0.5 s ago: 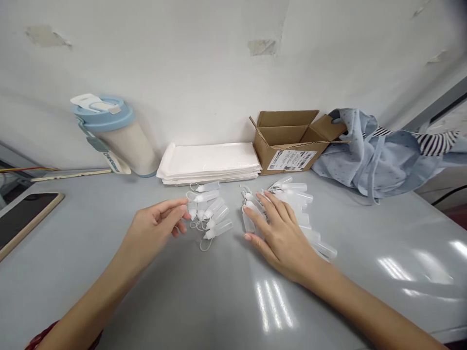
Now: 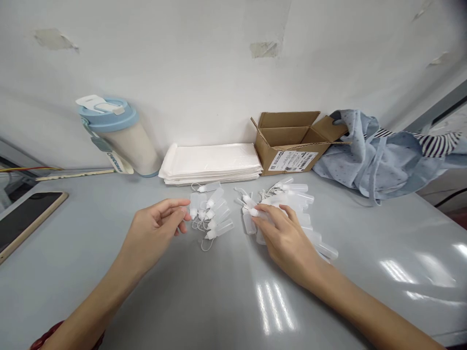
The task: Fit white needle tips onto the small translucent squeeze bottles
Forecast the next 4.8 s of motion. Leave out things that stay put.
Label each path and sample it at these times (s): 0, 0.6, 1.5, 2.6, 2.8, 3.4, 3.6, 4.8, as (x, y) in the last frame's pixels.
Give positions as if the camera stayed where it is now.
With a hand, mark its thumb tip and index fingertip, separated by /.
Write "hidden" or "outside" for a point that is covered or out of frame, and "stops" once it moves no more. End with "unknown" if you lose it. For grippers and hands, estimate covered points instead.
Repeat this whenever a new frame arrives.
small translucent squeeze bottle: (261, 215) (250, 239) (247, 245) (248, 245) (247, 246) stops
left hand: (188, 209)/(190, 206) (215, 233)/(218, 221) (221, 242)/(225, 255) (221, 242)/(225, 255) (220, 241)/(224, 253) (221, 244)/(223, 259) (221, 245)/(224, 260) (222, 243)/(218, 261)
right hand: (270, 225)/(252, 221) (253, 242)/(244, 247) (252, 250)/(244, 255) (251, 247)/(245, 254) (250, 246)/(243, 253) (250, 250)/(244, 257) (249, 250)/(242, 257) (244, 254)/(241, 248)

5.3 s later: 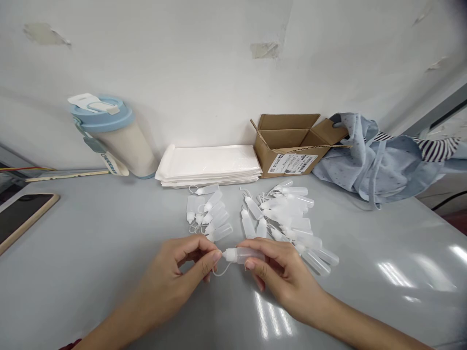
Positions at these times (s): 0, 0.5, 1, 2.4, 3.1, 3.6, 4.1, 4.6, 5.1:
small translucent squeeze bottle: (244, 256) (248, 245) (245, 249) (232, 236) (203, 197) stops
small translucent squeeze bottle: (247, 224) (247, 224) (247, 224) (247, 224) (247, 224) (246, 228) (256, 233) (250, 241) (249, 242)
small translucent squeeze bottle: (253, 207) (253, 207) (253, 207) (253, 207) (253, 207) (245, 218) stops
left hand: (221, 250)/(214, 275) (204, 227)/(209, 252) (216, 245)/(217, 261) (200, 237)/(196, 258) (185, 211)/(187, 204) (192, 217)/(192, 212) (213, 232)/(221, 230) (213, 234)/(220, 241) (215, 239)/(219, 253)
right hand: (245, 259)/(232, 258) (250, 251)/(235, 245) (249, 254)/(236, 247) (251, 246)/(246, 229) (240, 253)/(238, 231) (261, 234)/(254, 240) (262, 235)/(264, 235) (255, 243)/(251, 239) (251, 246)/(241, 240)

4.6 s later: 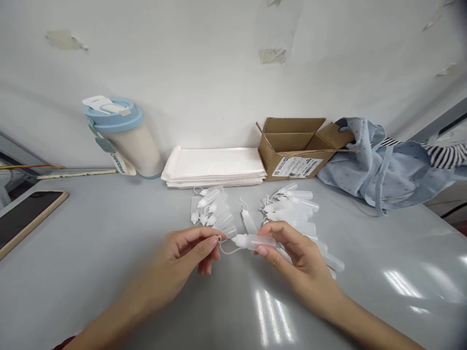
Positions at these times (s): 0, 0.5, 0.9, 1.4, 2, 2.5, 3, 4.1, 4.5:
small translucent squeeze bottle: (255, 242) (254, 244) (253, 247) (251, 253) (253, 248) (251, 257) (256, 248) (244, 240) hidden
left hand: (219, 234)/(225, 242) (220, 239)/(224, 254) (220, 246)/(226, 253) (220, 255)/(227, 266) (220, 251)/(224, 251) (223, 258)/(224, 274) (220, 257)/(217, 245) (215, 241)/(215, 250) (204, 223)/(199, 222)
right hand: (260, 245)/(256, 240) (256, 248)/(246, 241) (255, 250)/(245, 248) (253, 255)/(244, 254) (256, 254)/(246, 244) (255, 261)/(242, 252) (260, 255)/(247, 243) (250, 252)/(245, 231) (240, 260)/(241, 230)

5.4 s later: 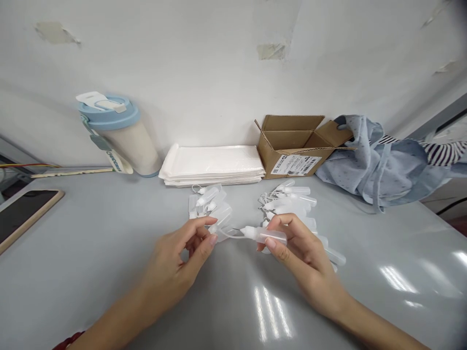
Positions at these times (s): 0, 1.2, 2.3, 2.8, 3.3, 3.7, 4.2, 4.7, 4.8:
small translucent squeeze bottle: (265, 236) (255, 251) (254, 250) (253, 255) (253, 251) (251, 255) (244, 241) (211, 199) (211, 199)
left hand: (213, 236)/(216, 228) (217, 248)/(225, 255) (214, 251)/(225, 252) (213, 260)/(230, 267) (218, 253)/(226, 249) (215, 256)/(227, 259) (213, 242)/(218, 248) (199, 220)/(197, 210) (202, 225)/(202, 214)
right hand: (267, 237)/(267, 237) (258, 251)/(252, 250) (254, 257)/(245, 249) (254, 259)/(246, 252) (254, 259)/(243, 250) (251, 264)/(242, 252) (251, 256)/(248, 236) (259, 238)/(260, 239) (259, 241)/(257, 239)

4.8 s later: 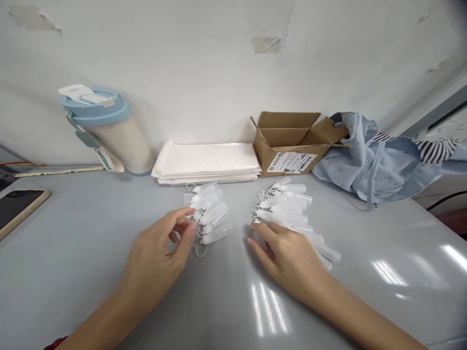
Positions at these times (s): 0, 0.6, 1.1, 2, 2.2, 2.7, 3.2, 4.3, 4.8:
small translucent squeeze bottle: (258, 235) (252, 270) (258, 271) (265, 252) (258, 258) (257, 260) (255, 263) (254, 270) (256, 266)
left hand: (195, 225)/(195, 214) (213, 250)/(220, 233) (213, 252)/(225, 250) (215, 252)/(222, 258) (217, 260)/(230, 262) (216, 260)/(228, 259) (217, 262)/(228, 262) (213, 278)/(230, 277) (216, 263)/(228, 262)
right hand: (254, 240)/(253, 237) (254, 269)/(255, 257) (265, 270)/(256, 253) (264, 246)/(258, 245) (255, 254)/(251, 253) (252, 258)/(251, 258) (251, 261)/(249, 261) (246, 264)/(250, 254) (247, 258)/(252, 253)

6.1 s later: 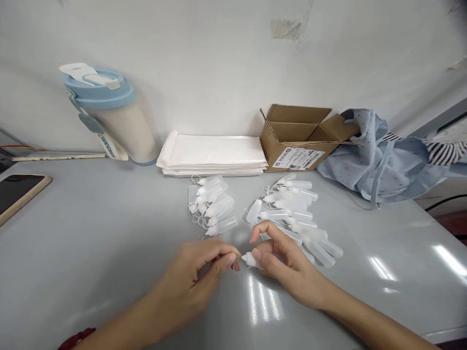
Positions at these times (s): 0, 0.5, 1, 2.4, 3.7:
small translucent squeeze bottle: (262, 262) (264, 262) (239, 223) (230, 218) (230, 218)
small translucent squeeze bottle: (254, 211) (254, 211) (254, 211) (277, 217) (259, 229)
left hand: (233, 255)/(239, 274) (236, 260)/(238, 273) (212, 227)/(215, 238) (224, 242)/(230, 232) (227, 249)/(233, 254)
right hand: (253, 249)/(254, 248) (251, 251)/(255, 252) (269, 219)/(257, 210) (286, 215)/(286, 217) (270, 224)/(270, 227)

